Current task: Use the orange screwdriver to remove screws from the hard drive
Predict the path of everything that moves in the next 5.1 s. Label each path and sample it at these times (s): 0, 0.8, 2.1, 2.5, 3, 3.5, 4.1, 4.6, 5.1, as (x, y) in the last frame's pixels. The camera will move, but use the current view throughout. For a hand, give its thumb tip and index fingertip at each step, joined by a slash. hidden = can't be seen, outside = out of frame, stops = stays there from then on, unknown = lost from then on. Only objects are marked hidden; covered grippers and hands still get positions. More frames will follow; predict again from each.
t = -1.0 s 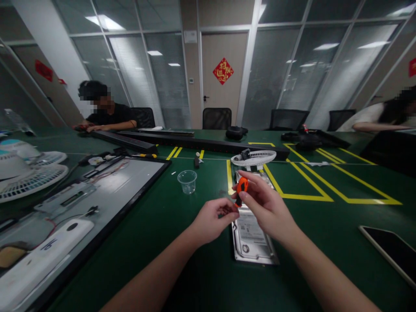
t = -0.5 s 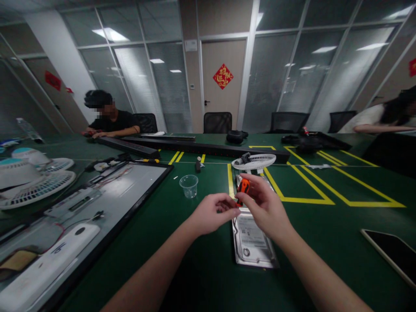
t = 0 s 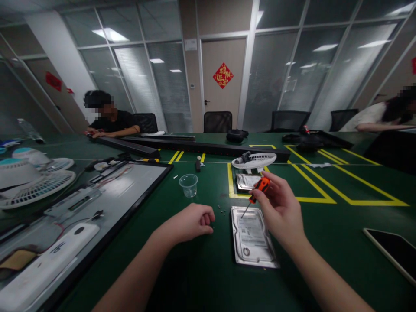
left hand: (212, 234)/(213, 227) (216, 227)/(217, 230) (232, 229)/(237, 233) (235, 232)/(237, 233) stops

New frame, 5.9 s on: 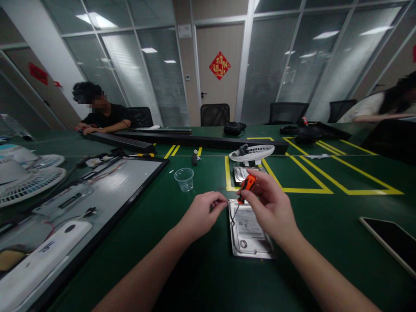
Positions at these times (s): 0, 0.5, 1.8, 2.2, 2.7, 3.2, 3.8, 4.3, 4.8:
left hand: (226, 203)/(228, 206) (229, 204)/(231, 205) (243, 208)/(237, 200) (243, 207)/(239, 199) (242, 205)/(238, 199) (242, 205)/(236, 200) (241, 204)/(239, 201) stops
right hand: (243, 191)/(246, 172) (241, 192)/(244, 172) (237, 192)/(237, 173) stops

